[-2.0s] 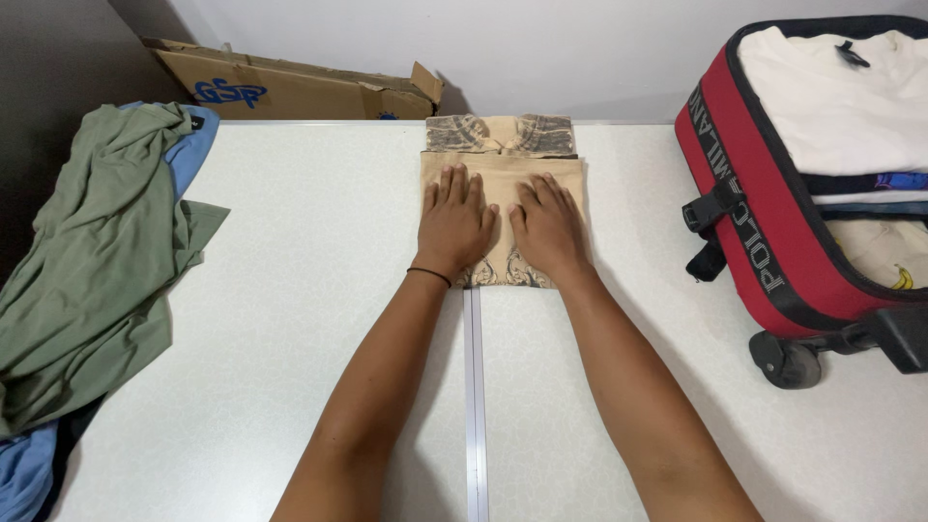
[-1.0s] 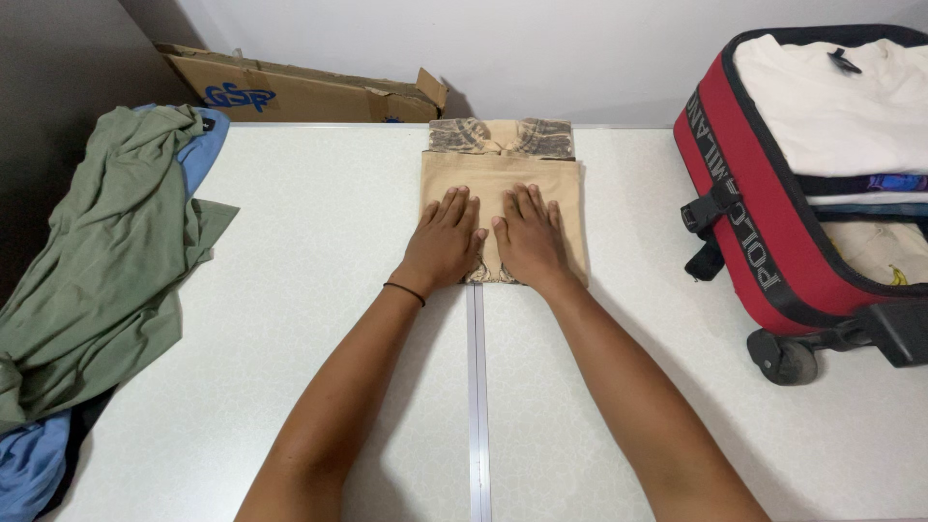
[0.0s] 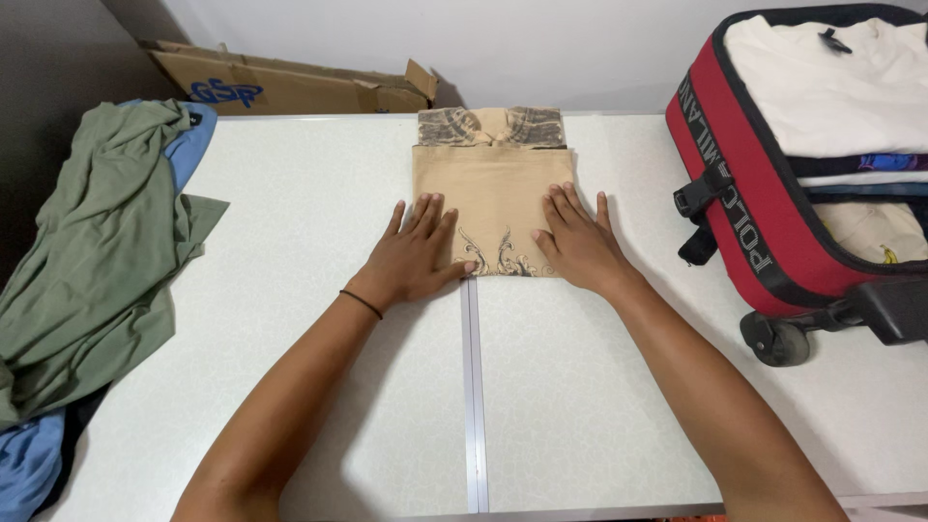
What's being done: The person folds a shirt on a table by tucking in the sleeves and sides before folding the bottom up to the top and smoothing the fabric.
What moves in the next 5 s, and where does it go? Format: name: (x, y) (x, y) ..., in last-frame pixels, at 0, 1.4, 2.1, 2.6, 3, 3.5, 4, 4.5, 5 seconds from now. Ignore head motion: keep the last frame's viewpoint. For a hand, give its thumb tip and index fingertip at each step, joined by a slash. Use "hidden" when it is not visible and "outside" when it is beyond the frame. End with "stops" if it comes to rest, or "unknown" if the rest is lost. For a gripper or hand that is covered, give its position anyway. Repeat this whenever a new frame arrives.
beige printed shirt: (493, 194) (493, 208) (492, 208) (495, 207) (495, 208) (499, 208) (508, 215) (502, 189) (502, 193)
left hand: (474, 264)/(451, 207) (481, 216)/(465, 176) (477, 240)/(465, 200) (403, 231)/(431, 213) (418, 253)/(439, 233) (424, 242)/(439, 235) (428, 234)/(445, 237) (427, 164)/(427, 184) (430, 168)/(429, 173)
right hand: (535, 231)/(548, 194) (508, 213)/(515, 180) (503, 240)/(511, 198) (588, 247)/(553, 215) (578, 261)/(545, 228) (585, 238)/(564, 224) (597, 230)/(591, 228) (573, 160)/(579, 165) (572, 164)/(576, 169)

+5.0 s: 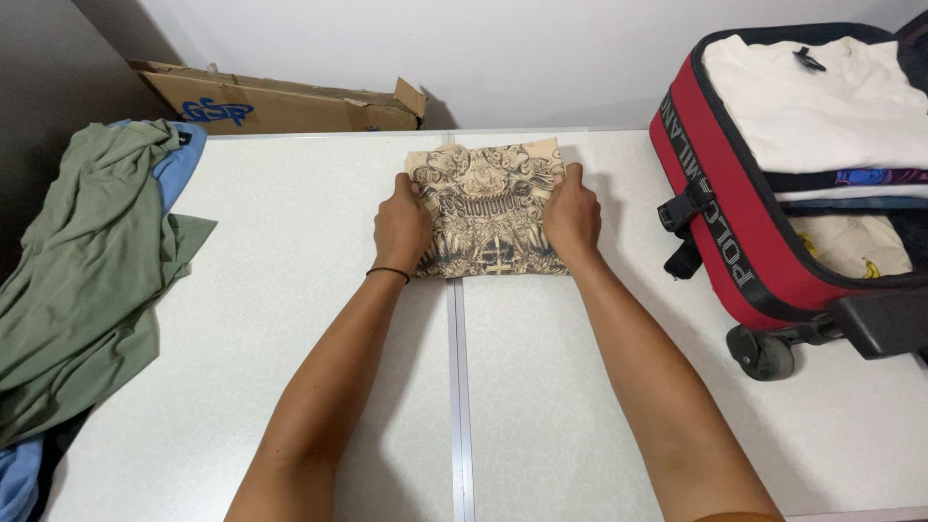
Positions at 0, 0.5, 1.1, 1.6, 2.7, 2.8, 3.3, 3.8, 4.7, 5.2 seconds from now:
beige printed shirt: (487, 210) (489, 217) (492, 211) (488, 217) (490, 216) (491, 217) (488, 216) (491, 239) (493, 245) (495, 248)
left hand: (415, 188)/(415, 192) (426, 159)/(414, 175) (428, 166)/(404, 153) (427, 214)/(420, 186) (479, 237)/(461, 204) (480, 238)/(459, 202) (480, 237)/(454, 200) (475, 255)/(456, 228) (471, 204)/(445, 177) (461, 201)/(434, 176)
right hand: (556, 181)/(561, 186) (549, 168)/(565, 178) (559, 178)/(571, 174) (560, 219)/(572, 195) (507, 230)/(524, 196) (516, 227)/(538, 194) (506, 228)/(524, 193) (509, 250)/(523, 228) (514, 200)/(532, 174) (527, 196)/(549, 169)

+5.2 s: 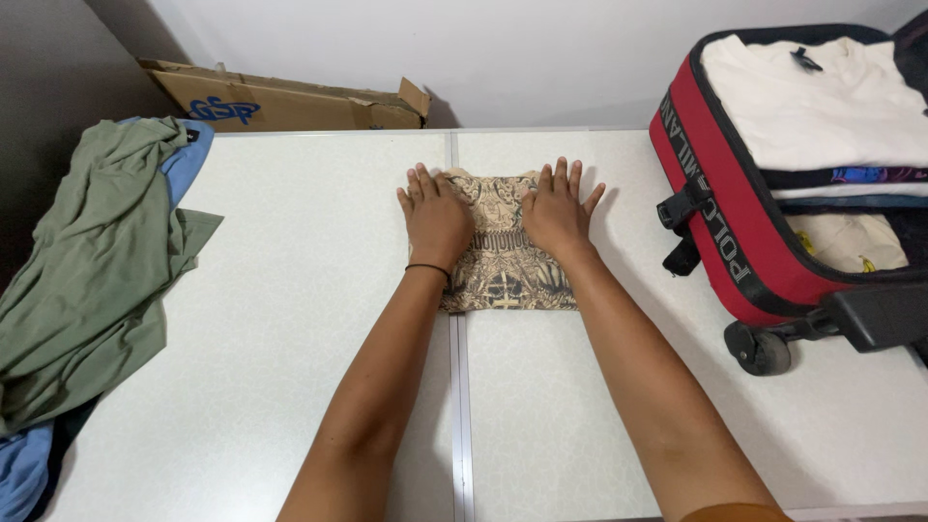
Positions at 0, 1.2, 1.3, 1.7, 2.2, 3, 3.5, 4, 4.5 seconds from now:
beige printed shirt: (496, 242) (487, 230) stops
left hand: (462, 195)/(436, 170) (475, 263)/(468, 225) (475, 256)/(467, 219) (461, 265)/(444, 221) (485, 256)/(467, 218) (450, 277)/(425, 232) (483, 264)/(464, 224) (459, 277)/(429, 229) (439, 283)/(418, 237)
right hand: (527, 191)/(549, 165) (493, 244)/(501, 211) (492, 238)/(500, 205) (525, 243)/(534, 210) (501, 238)/(513, 205) (546, 251)/(564, 215) (501, 249)/(513, 213) (517, 249)/(539, 212) (543, 239)/(561, 205)

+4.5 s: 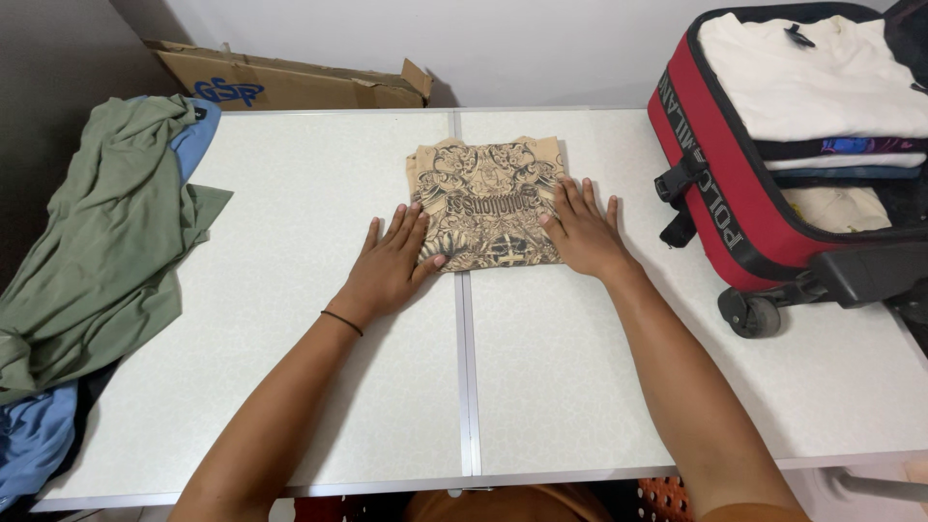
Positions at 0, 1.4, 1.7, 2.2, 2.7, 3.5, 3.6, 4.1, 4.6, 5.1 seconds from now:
beige printed shirt: (489, 204) (545, 180) (551, 176) (549, 175) (552, 172) (505, 222) (505, 232) stops
left hand: (442, 257)/(422, 214) (383, 239)/(388, 215) (383, 241)/(387, 216) (382, 240)/(387, 217) (393, 232)/(393, 209) (431, 190)/(424, 186) (432, 199)/(421, 188) (432, 178)/(419, 170) (432, 169)/(413, 161) (426, 176)/(399, 166)
right hand: (544, 216)/(562, 183) (501, 186)/(450, 164) (502, 185)/(472, 164) (502, 211)/(499, 213) (522, 185)/(498, 168) (575, 199)/(576, 158) (565, 217)/(562, 172) (566, 178)/(576, 177) (557, 155)/(570, 169) (565, 168)/(587, 164)

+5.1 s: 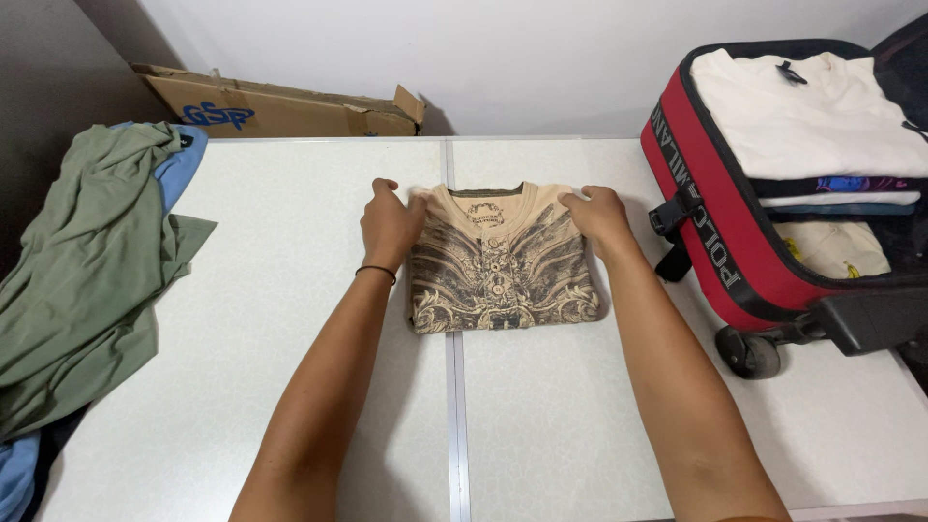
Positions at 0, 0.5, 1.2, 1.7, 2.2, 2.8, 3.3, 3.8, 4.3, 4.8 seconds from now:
beige printed shirt: (499, 258) (499, 256) (499, 255) (490, 233) (486, 231) (488, 251) (489, 243) stops
left hand: (421, 201)/(393, 189) (423, 214)/(396, 192) (467, 246)/(444, 224) (466, 244)/(446, 210) (464, 251)/(443, 213) (467, 210)/(459, 203) (455, 204)/(436, 186) (450, 204)/(425, 177) (462, 218)/(446, 192) (474, 238)/(458, 208)
right hand: (562, 192)/(583, 188) (567, 214)/(576, 215) (560, 222)/(580, 194) (513, 243)/(523, 223) (506, 252)/(519, 221) (511, 216)/(524, 192) (517, 214)/(539, 180) (521, 208)/(545, 178) (505, 217)/(529, 185) (493, 238)/(515, 206)

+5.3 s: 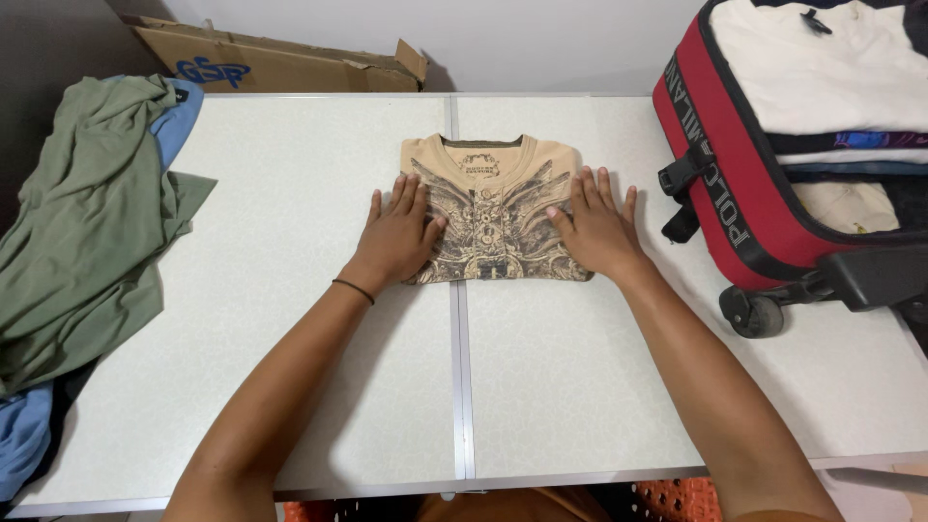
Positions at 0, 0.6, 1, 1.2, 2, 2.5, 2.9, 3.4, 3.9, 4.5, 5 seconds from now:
beige printed shirt: (492, 209) (489, 214) (489, 214) (489, 216) (490, 231) stops
left hand: (441, 217)/(423, 183) (461, 257)/(442, 212) (433, 268)/(416, 224) (436, 272)/(431, 230) (417, 232)/(414, 213) (418, 167)/(412, 169) (417, 169)/(411, 171) (418, 167)/(404, 167) (456, 184)/(450, 171) (464, 201)/(468, 171) (468, 197)/(463, 156)
right hand: (550, 208)/(577, 174) (512, 244)/(528, 203) (542, 242)/(557, 203) (530, 251)/(542, 211) (522, 250)/(525, 220) (468, 170)/(469, 146) (445, 153)/(448, 151) (451, 157)/(451, 148) (534, 179)/(542, 160) (506, 189)/(503, 163) (501, 188)/(508, 159)

